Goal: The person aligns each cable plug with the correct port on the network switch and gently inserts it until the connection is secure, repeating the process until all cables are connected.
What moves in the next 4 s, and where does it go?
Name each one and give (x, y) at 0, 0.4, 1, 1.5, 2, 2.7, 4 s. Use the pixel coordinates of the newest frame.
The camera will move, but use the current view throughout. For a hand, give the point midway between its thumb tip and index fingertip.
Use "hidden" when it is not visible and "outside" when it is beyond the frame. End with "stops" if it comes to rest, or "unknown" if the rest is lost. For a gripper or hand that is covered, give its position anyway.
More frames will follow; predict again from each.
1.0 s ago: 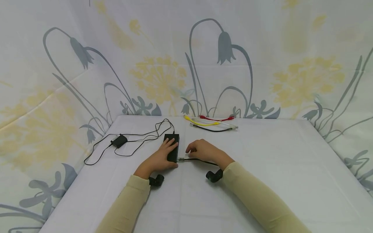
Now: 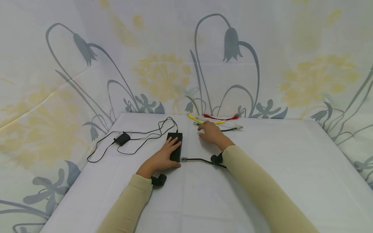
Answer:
black network cable: (223, 131) (223, 130) (224, 134) (224, 132) (222, 130) (221, 137) (222, 144)
right hand: (200, 133) (201, 132) (202, 134) (203, 133) (202, 133) (201, 137) (199, 143)

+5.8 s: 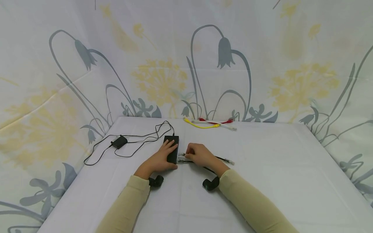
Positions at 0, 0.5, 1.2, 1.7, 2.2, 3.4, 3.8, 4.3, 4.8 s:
black network cable: (211, 155) (211, 156) (211, 156) (210, 157) (209, 157) (207, 158) (206, 158) (204, 157) (201, 155)

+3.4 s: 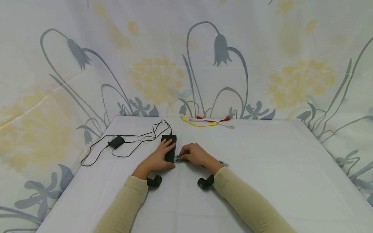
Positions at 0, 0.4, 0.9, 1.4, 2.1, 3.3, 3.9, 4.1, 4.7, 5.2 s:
yellow network cable: (199, 126) (199, 126) (199, 126) (199, 126) (199, 126) (194, 125) (198, 133) stops
right hand: (182, 156) (182, 156) (183, 157) (183, 155) (189, 138) (194, 131) (196, 134) stops

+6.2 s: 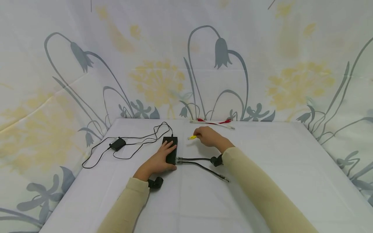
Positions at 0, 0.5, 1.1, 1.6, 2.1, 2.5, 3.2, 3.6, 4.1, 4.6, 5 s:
yellow network cable: (200, 137) (200, 135) (198, 140) (195, 145) (193, 149) (192, 152) (202, 155) stops
right hand: (196, 136) (197, 134) (193, 140) (189, 145) (188, 149) (187, 152) (185, 155) stops

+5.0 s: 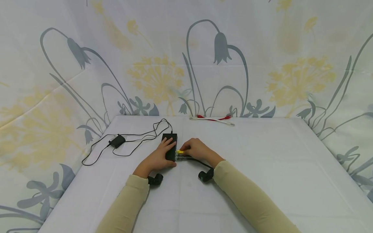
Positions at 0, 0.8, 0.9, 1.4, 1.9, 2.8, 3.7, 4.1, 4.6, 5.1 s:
right hand: (183, 152) (182, 152) (182, 152) (182, 152) (182, 152) (183, 152) (186, 140) (190, 132) (194, 128) (196, 128)

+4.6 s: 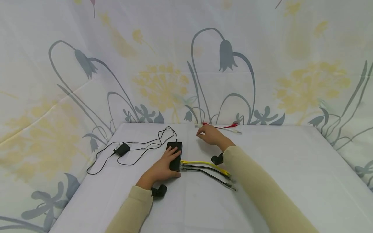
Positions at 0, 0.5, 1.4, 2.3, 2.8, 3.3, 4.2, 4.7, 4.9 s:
white network cable: (219, 127) (219, 127) (219, 127) (220, 129) (221, 133) (222, 136) (223, 139) stops

